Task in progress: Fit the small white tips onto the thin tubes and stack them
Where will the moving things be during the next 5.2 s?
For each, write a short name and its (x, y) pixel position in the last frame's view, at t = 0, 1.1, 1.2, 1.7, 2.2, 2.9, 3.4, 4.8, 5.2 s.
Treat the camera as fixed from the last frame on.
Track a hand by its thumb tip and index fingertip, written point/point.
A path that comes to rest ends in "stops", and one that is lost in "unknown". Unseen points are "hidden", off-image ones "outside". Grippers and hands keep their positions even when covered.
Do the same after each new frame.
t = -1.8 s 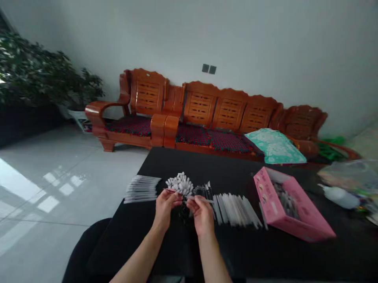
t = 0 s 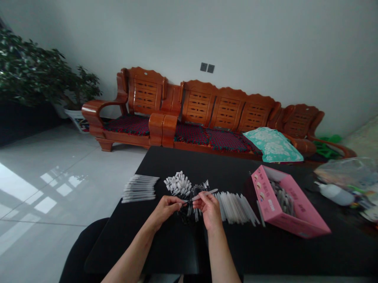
translucent pen tube: (205, 195) (188, 198) (195, 199) (206, 203) (203, 200) (185, 210) (185, 209) (199, 199) (196, 194)
small dark pen tip: hidden hidden hidden hidden (181, 200) (175, 191) (174, 191) (185, 201) (182, 198)
left hand: (184, 204)/(186, 206) (172, 185)/(182, 187) (168, 183)/(178, 184) (178, 203)/(181, 202) (179, 205)/(184, 201) (175, 191)/(176, 190) (175, 191)/(176, 190) (184, 200)/(183, 200) (181, 198)/(181, 198)
right hand: (202, 193)/(201, 194) (182, 199)/(181, 201) (192, 197)/(191, 198) (208, 197)/(208, 199) (201, 198)/(199, 201) (185, 206)/(178, 213) (185, 206)/(178, 212) (200, 191)/(194, 195) (193, 191)/(190, 194)

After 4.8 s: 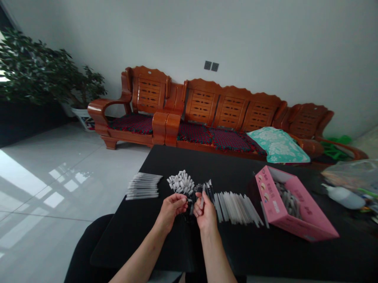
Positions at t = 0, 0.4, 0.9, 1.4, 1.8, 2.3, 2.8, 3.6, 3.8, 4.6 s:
left hand: (187, 199)/(186, 199) (184, 197)/(184, 197) (185, 197)/(184, 197) (184, 196)/(183, 197) (186, 197)/(184, 195) (186, 196)/(184, 191) (185, 194)/(184, 193) (185, 195)/(184, 191) (185, 196)/(185, 193) (187, 196)/(184, 202)
right hand: (204, 190)/(197, 194) (197, 190)/(193, 193) stops

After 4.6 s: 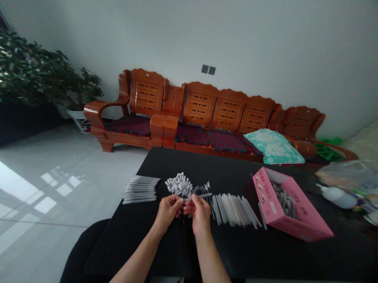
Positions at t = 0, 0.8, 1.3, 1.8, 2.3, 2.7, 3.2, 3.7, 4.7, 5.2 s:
translucent pen tube: (197, 197) (198, 198) (202, 203) (200, 205) (198, 207) (196, 207) (194, 208) (193, 209) (190, 208) (188, 207)
left hand: (185, 199)/(183, 205) (186, 202)/(184, 208) (167, 195)/(169, 193) (174, 198)/(175, 199) (175, 195)/(177, 195) (177, 195)/(178, 194) (174, 199)/(176, 199) (174, 202)/(176, 200) (175, 192)/(176, 192) (176, 193)/(178, 190)
right hand: (195, 194)/(191, 197) (194, 194)/(191, 199) (200, 200)/(196, 205) (198, 203)/(195, 208) (196, 205)/(193, 211) (194, 206)/(191, 212) (192, 207)/(189, 213) (192, 207)/(187, 214) (190, 205)/(185, 210) (188, 204)/(183, 210)

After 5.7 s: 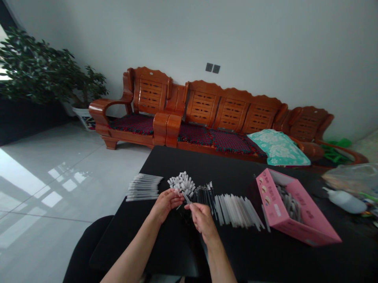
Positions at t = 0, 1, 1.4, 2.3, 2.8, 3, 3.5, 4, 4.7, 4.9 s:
translucent pen tube: (191, 205) (185, 203) (184, 203) (174, 211) (141, 202) (141, 200) (142, 199) (139, 201) stops
left hand: (180, 192)/(179, 193) (178, 188)/(177, 191) (179, 189)/(176, 193) (168, 209)/(174, 210) (140, 202)/(143, 201) (141, 201)/(143, 200) (149, 199)/(151, 194) (184, 203)/(188, 203) (199, 197)/(197, 198) (198, 194)/(197, 197)
right hand: (191, 203)/(185, 207) (185, 203)/(185, 215) (186, 201)/(182, 211) (181, 207)/(181, 218) (201, 204)/(197, 207) (207, 206)/(205, 208) (220, 211)/(220, 212) (218, 209)/(219, 213) (216, 206)/(216, 212) (214, 204)/(215, 210)

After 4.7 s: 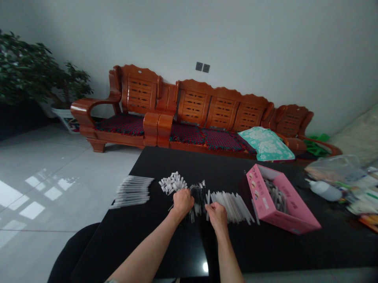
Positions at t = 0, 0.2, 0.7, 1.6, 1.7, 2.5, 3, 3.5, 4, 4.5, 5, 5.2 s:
translucent pen tube: (209, 203) (208, 202) (213, 192) (190, 196) (187, 198) (201, 201) (198, 201) (194, 199) (194, 198) stops
thin black ink refill: hidden (192, 209) (189, 201) hidden hidden hidden hidden hidden hidden hidden hidden hidden
small dark pen tip: hidden hidden hidden hidden hidden hidden (172, 201) (178, 202) stops
left hand: (191, 196)/(189, 197) (190, 194)/(190, 196) (185, 209)/(185, 213) (173, 192)/(180, 187) (169, 190)/(177, 183) (171, 201)/(176, 197) (172, 200)/(172, 197) (177, 199)/(178, 197) stops
right hand: (208, 204)/(208, 209) (206, 202)/(207, 208) (211, 191)/(210, 194) (186, 196)/(186, 199) (183, 197)/(182, 200) (201, 199)/(201, 200) (197, 199)/(195, 200) (194, 197)/(193, 199) (193, 196)/(193, 197) stops

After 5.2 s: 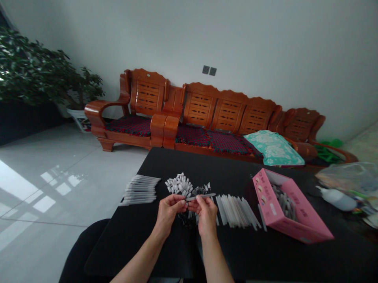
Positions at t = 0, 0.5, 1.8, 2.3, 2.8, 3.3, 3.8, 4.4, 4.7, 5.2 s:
translucent pen tube: (201, 197) (200, 197) (199, 199) (199, 200) (199, 200) (199, 199) (198, 199) (199, 200) (199, 201) (211, 200)
left hand: (186, 201)/(185, 198) (186, 201)/(186, 199) (185, 200)/(183, 198) (185, 202)/(183, 196) (186, 203)/(184, 193) (184, 199)/(184, 194) (184, 199)/(184, 195) (186, 202)/(187, 196) (186, 205)/(188, 195) (172, 196)/(172, 190)
right hand: (198, 195)/(198, 196) (197, 196)/(197, 197) (196, 197)/(196, 199) (196, 197)/(196, 199) (196, 197)/(196, 199) (196, 196)/(196, 199) (195, 196)/(195, 199) (197, 197)/(196, 201) (197, 197)/(195, 201) (210, 198)/(210, 202)

